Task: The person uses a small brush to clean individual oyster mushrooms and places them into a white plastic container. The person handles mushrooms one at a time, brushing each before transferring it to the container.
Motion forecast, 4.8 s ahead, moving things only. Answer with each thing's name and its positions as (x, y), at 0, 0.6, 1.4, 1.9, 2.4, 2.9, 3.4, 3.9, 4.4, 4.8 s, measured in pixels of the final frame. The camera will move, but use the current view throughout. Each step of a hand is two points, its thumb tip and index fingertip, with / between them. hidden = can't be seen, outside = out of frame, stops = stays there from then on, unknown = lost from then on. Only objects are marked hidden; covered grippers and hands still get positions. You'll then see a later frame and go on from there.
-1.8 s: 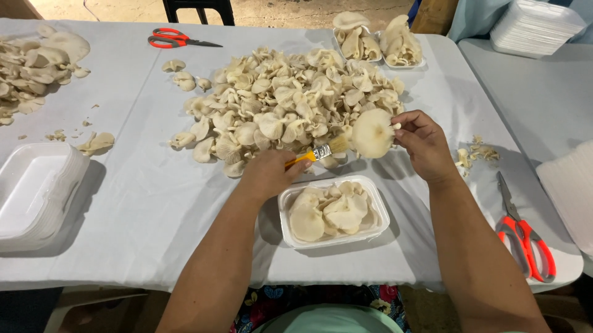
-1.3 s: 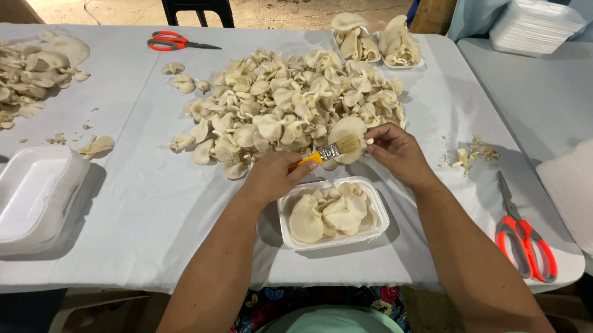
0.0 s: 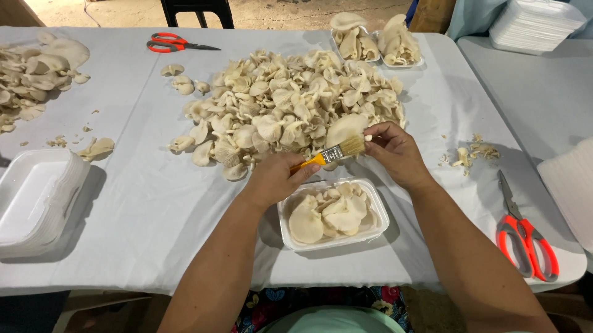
small brush with yellow handle: (325, 156) (324, 157) (315, 150) (322, 155) (321, 155) (319, 155) (317, 155) (324, 158) (318, 153) (313, 149)
large flat oyster mushroom: (348, 136) (358, 130) (375, 128) (353, 139) (356, 138) (369, 134) (371, 139) (355, 154) (361, 148) (368, 143)
left hand: (317, 167)/(299, 180) (317, 167)/(298, 180) (307, 161)/(293, 173) (314, 162)/(299, 178) (315, 165)/(297, 179) (311, 165)/(295, 177) (310, 166)/(294, 177) (316, 167)/(300, 180) (310, 163)/(298, 176) (306, 159)/(290, 174)
right hand: (361, 146)/(365, 133) (374, 137)/(377, 126) (396, 127)/(397, 114) (369, 146)/(369, 132) (374, 144)/(373, 130) (388, 138)/(388, 125) (389, 140)/(389, 125) (372, 153)/(369, 140) (381, 148)/(378, 133) (389, 141)/(387, 127)

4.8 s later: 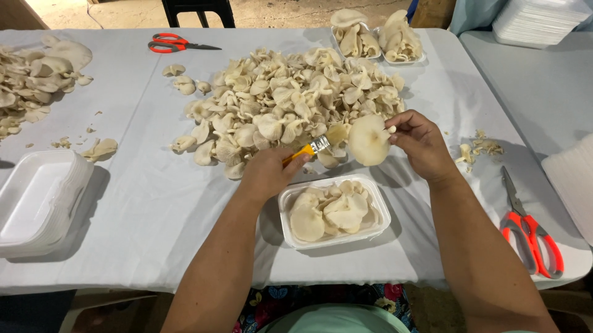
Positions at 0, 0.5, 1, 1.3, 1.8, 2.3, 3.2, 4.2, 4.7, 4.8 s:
small brush with yellow handle: (313, 147) (321, 152) (319, 150) (313, 146) (316, 147) (321, 151) (321, 150) (320, 150) (324, 155) (326, 156)
large flat oyster mushroom: (369, 140) (360, 150) (361, 149) (365, 146) (366, 146) (363, 149) (372, 133) (368, 133) (369, 132) (365, 134)
left hand: (307, 157)/(291, 172) (313, 162)/(301, 173) (312, 159)/(298, 172) (307, 155)/(295, 169) (310, 158)/(294, 173) (314, 159)/(300, 175) (316, 160)/(299, 173) (314, 160)/(299, 173) (318, 166)/(301, 176) (320, 165)/(302, 177)
right hand: (390, 138)/(388, 124) (378, 145)/(375, 132) (380, 144)/(376, 131) (385, 140)/(382, 127) (384, 140)/(381, 126) (381, 143)/(378, 129) (392, 129)/(389, 116) (390, 127)/(386, 120) (388, 125)/(386, 119) (384, 128)/(382, 123)

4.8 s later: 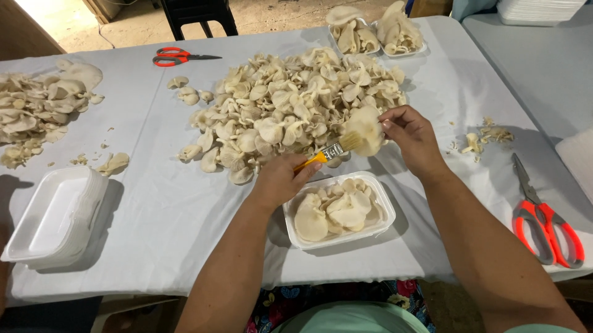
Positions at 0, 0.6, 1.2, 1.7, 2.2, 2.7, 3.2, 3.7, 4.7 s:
small brush with yellow handle: (325, 154) (325, 154) (322, 154) (324, 151) (324, 153) (323, 153) (309, 151) (322, 152) (313, 145)
large flat oyster mushroom: (364, 130) (364, 132) (379, 121) (355, 137) (354, 139) (357, 135) (376, 120) (360, 136) (370, 128)
left hand: (320, 164)/(304, 177) (319, 163)/(304, 177) (317, 163)/(300, 179) (318, 159)/(303, 174) (322, 164)/(304, 177) (318, 163)/(302, 176) (303, 161)/(288, 174) (315, 162)/(303, 172) (309, 156)/(293, 171)
right hand: (383, 123)/(381, 117) (387, 123)/(382, 116) (402, 113)/(398, 107) (374, 132)/(370, 125) (369, 136)/(366, 129) (375, 131)/(371, 124) (399, 115)/(396, 108) (380, 127)/(375, 121) (393, 120)/(390, 114)

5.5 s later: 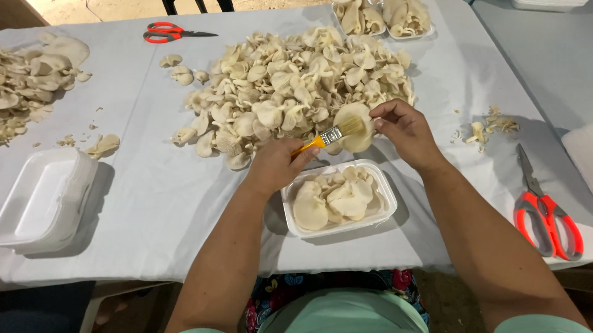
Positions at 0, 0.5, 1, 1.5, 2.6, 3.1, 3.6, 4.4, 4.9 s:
small brush with yellow handle: (323, 140) (318, 136) (314, 139) (323, 138) (318, 134) (311, 127) (317, 132) (324, 140) (315, 131)
large flat oyster mushroom: (355, 127) (371, 112) (373, 111) (363, 128) (370, 121) (376, 116) (372, 124) (357, 126) (370, 114)
left hand: (320, 148)/(299, 162) (311, 146)/(294, 159) (307, 147)/(288, 163) (315, 149)/(300, 161) (314, 144)/(297, 158) (306, 138)/(292, 156) (312, 143)/(295, 157) (319, 149)/(300, 163) (311, 142)/(295, 157)
right hand: (376, 122)/(372, 112) (396, 107)/(394, 99) (400, 103)/(397, 97) (385, 116)/(380, 109) (395, 111)/(389, 103) (401, 105)/(395, 98) (391, 109)/(384, 104) (378, 119)/(373, 111) (395, 107)/(391, 99)

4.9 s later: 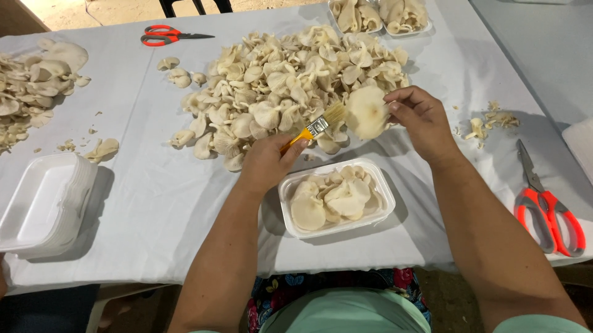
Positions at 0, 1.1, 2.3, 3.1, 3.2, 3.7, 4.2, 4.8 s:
large flat oyster mushroom: (367, 112) (320, 170) (319, 186) stops
right hand: (392, 104)/(387, 96) (333, 158)/(332, 146) (375, 121)/(373, 113) (360, 125)/(354, 114) (358, 125)/(352, 112) (357, 132)/(347, 115) (358, 125)/(354, 120) (366, 120)/(359, 107)

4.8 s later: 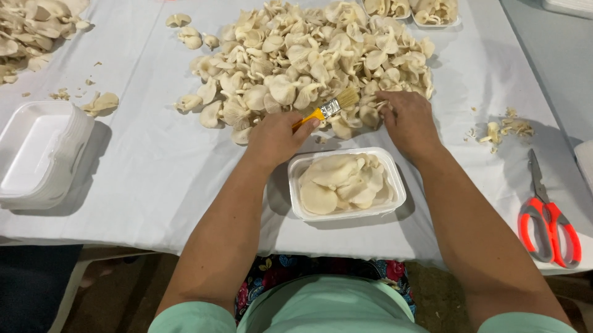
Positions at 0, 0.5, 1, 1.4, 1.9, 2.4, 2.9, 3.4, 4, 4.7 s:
small brush with yellow handle: (323, 111) (330, 113) (336, 120) (330, 117) (330, 116) (338, 123) (334, 120) (332, 119) (337, 124) (334, 116)
small oyster mushroom: (370, 103) (376, 106) (369, 114) (378, 108) (381, 108) (371, 110) (376, 106) (382, 103) (373, 107) (385, 100)
left hand: (316, 122)/(299, 138) (320, 123)/(305, 138) (326, 130)/(308, 143) (322, 127)/(303, 143) (321, 128)/(304, 140) (329, 132)/(307, 147) (326, 128)/(306, 145) (323, 131)/(303, 145) (330, 132)/(308, 147) (326, 127)/(307, 140)
right hand: (384, 109)/(379, 94) (395, 109)/(388, 100) (380, 114)/(375, 105) (390, 107)/(386, 99) (396, 105)/(391, 96) (383, 110)/(380, 101) (390, 106)/(389, 97) (395, 103)/(396, 94) (387, 107)/(386, 97) (396, 103)/(397, 91)

